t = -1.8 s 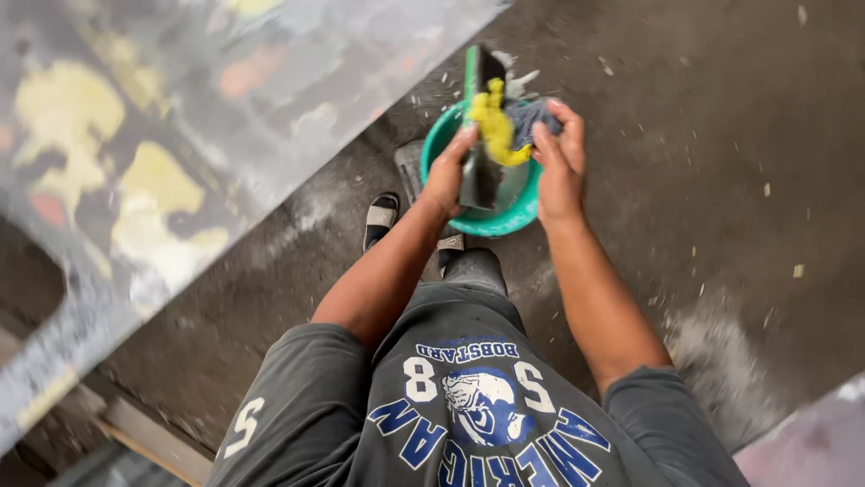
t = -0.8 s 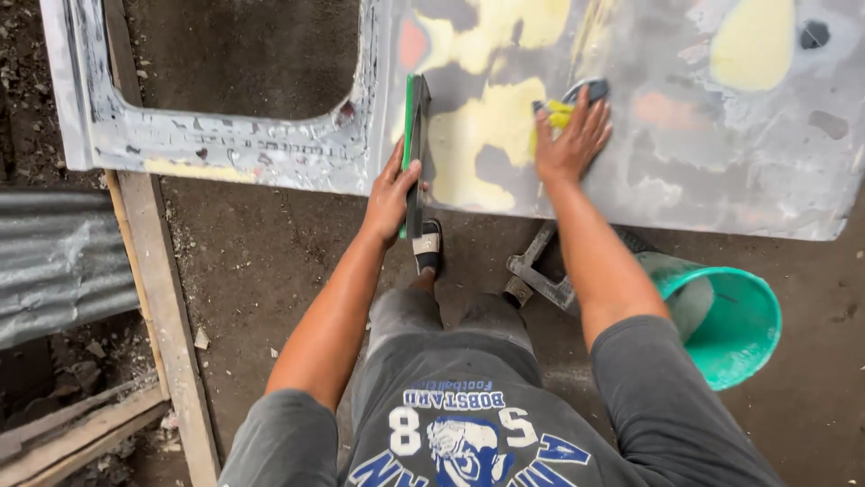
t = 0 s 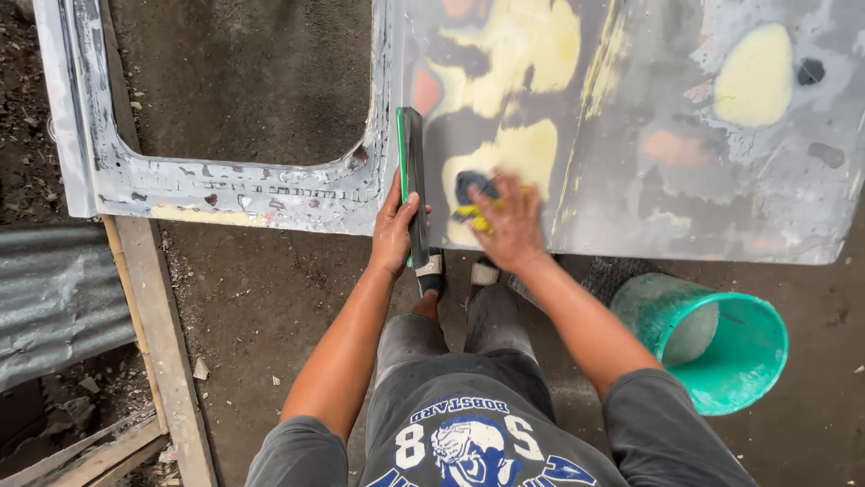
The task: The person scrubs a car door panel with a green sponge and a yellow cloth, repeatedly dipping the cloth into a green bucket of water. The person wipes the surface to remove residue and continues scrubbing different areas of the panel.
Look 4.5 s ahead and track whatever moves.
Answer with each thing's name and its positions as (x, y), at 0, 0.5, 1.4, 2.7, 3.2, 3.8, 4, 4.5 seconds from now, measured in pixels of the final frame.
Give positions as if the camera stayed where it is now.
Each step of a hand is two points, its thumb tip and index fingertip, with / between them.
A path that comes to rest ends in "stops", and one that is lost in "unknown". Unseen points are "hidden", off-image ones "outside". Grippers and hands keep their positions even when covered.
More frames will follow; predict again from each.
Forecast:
green sanding sponge block: (411, 184) (378, 193) (424, 167) (430, 171) (432, 170) (429, 182) (427, 181) (432, 209)
yellow and gray cloth: (477, 200) (462, 22) (544, 112) (536, 122) (539, 117) (531, 116) (530, 115) (523, 121)
left hand: (416, 197)/(402, 168) (377, 205)/(377, 185) (441, 200)/(430, 158) (450, 193)/(436, 159) (453, 198)/(432, 160) (452, 198)/(434, 166) (454, 199)/(431, 163) (447, 229)/(450, 189)
right hand: (470, 226)/(472, 187) (457, 56)/(459, 7) (526, 133)/(557, 97) (519, 146)/(539, 111) (506, 141)/(543, 105) (476, 142)/(540, 102) (489, 133)/(538, 102) (510, 139)/(530, 103)

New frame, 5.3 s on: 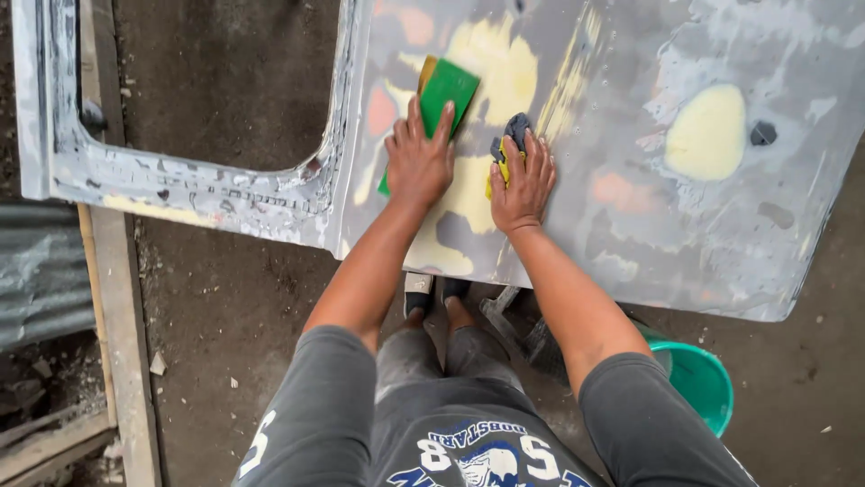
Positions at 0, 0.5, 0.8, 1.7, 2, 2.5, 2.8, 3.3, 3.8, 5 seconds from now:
green sanding sponge block: (431, 127) (435, 201) (426, 196) (421, 214) (428, 150) (440, 136) (416, 240) (436, 180) (435, 135) (431, 136)
left hand: (449, 150)/(450, 104) (443, 221)/(454, 182) (438, 220)/(445, 177) (436, 237)/(442, 196) (446, 176)/(447, 131) (455, 165)/(458, 119) (430, 261)/(437, 221) (451, 203)/(457, 161) (451, 157)/(454, 114) (447, 165)/(449, 118)

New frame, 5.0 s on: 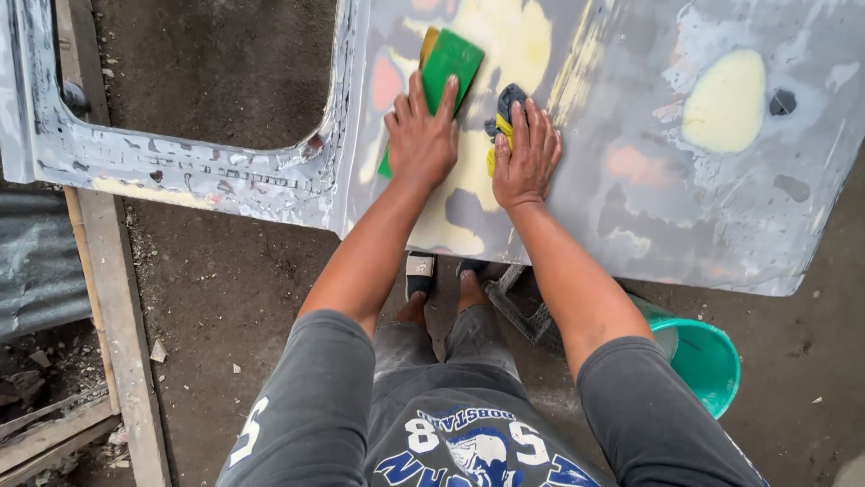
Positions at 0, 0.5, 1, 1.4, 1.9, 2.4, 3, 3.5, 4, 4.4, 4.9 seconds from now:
green sanding sponge block: (432, 103) (427, 174) (416, 231) (445, 122) (454, 106) (456, 103) (448, 100) (441, 142) (429, 198) (455, 95) (444, 91)
left hand: (450, 134)/(451, 82) (446, 193)/(450, 151) (433, 253)/(436, 214) (461, 143)/(465, 94) (469, 132)/(468, 84) (476, 127)/(473, 76) (467, 122)/(465, 72) (458, 167)/(457, 119) (448, 217)/(449, 174) (476, 122)/(472, 74) (463, 114)/(456, 63)

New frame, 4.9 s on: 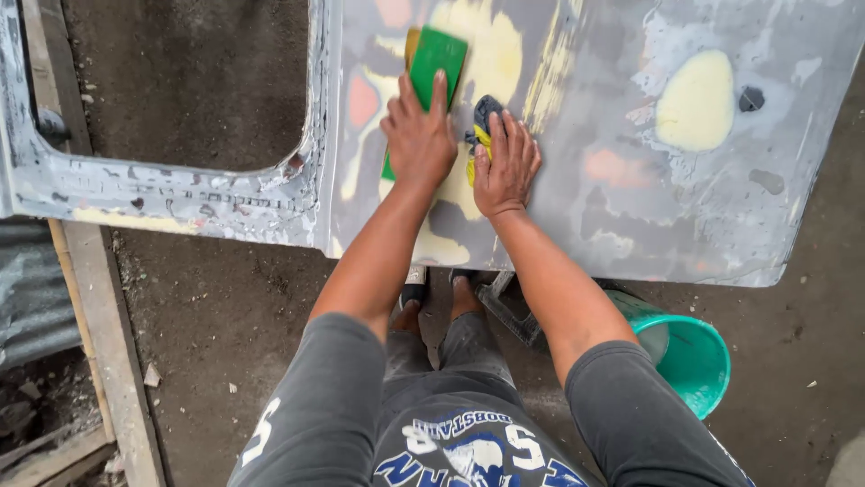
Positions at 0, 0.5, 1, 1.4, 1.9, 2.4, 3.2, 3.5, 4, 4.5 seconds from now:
green sanding sponge block: (426, 101) (421, 162) (409, 209) (425, 117) (420, 126) (433, 191) (411, 103) (404, 216) (414, 126) (423, 107)
left hand: (446, 123)/(436, 74) (439, 183)/(434, 138) (430, 229)/(426, 188) (445, 140)/(438, 93) (444, 146)/(434, 99) (452, 209)/(444, 165) (433, 125)/(419, 79) (427, 236)/(419, 195) (434, 152)/(426, 101) (437, 133)/(432, 83)

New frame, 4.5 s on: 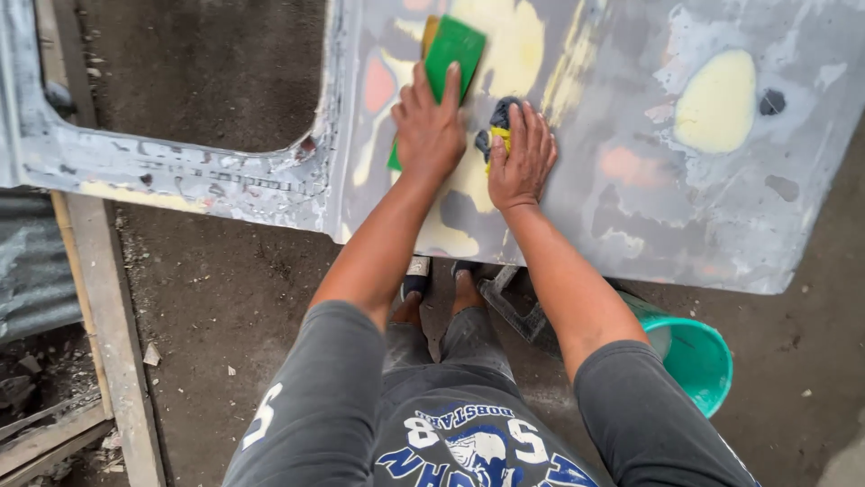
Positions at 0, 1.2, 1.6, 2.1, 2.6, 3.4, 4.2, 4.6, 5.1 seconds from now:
green sanding sponge block: (438, 93) (433, 170) (436, 181) (443, 101) (441, 95) (435, 98) (422, 173) (417, 94) (425, 191)
left hand: (451, 121)/(448, 69) (450, 194)/(448, 148) (450, 207)/(451, 160) (462, 125)/(456, 72) (462, 118)/(455, 67) (453, 121)/(446, 75) (438, 198)/(436, 151) (438, 115)/(431, 65) (445, 214)/(443, 170)
right hand: (497, 139)/(516, 106) (498, 144)/(516, 111) (502, 143)/(519, 110) (486, 152)/(510, 113) stops

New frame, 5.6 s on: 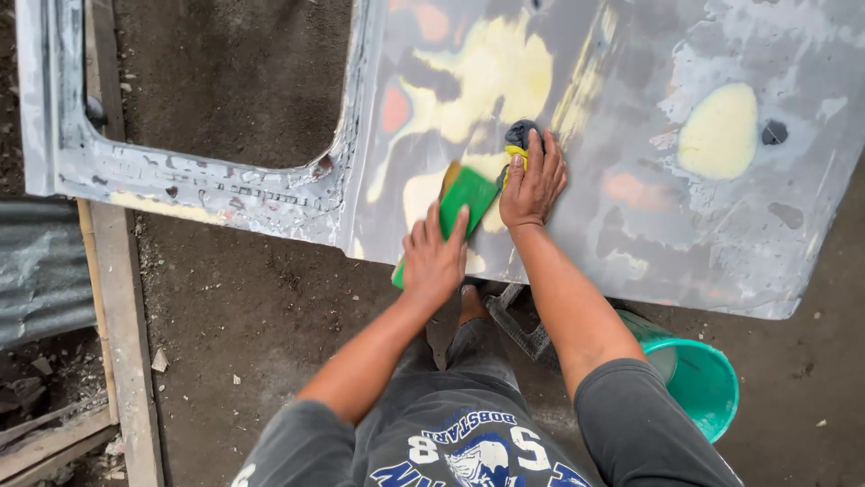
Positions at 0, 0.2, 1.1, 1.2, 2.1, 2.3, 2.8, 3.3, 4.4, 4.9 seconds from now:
green sanding sponge block: (446, 226) (457, 177) (471, 101) (465, 163) (430, 205) (448, 109) (445, 199) (398, 164) (378, 202) (407, 213)
yellow and gray cloth: (518, 149) (517, 149) (518, 147) (520, 147) (516, 150) (518, 153) (520, 156) (534, 60) (508, 187) (493, 259)
left hand: (465, 243)/(466, 200) (473, 198)/(474, 156) (484, 126)/(481, 80) (474, 183)/(476, 142) (444, 227)/(443, 185) (467, 131)/(460, 85) (461, 221)/(463, 180) (419, 186)/(407, 141) (402, 215)/(380, 176) (426, 225)/(410, 185)
right hand: (516, 158)/(533, 131) (516, 158)/(533, 131) (515, 156)/(535, 129) (516, 156)/(535, 129) (514, 158)/(535, 132) (516, 160)/(537, 134) (516, 164)/(537, 136) (532, 69)/(544, 33) (482, 205)/(508, 173) (491, 279)/(494, 250)

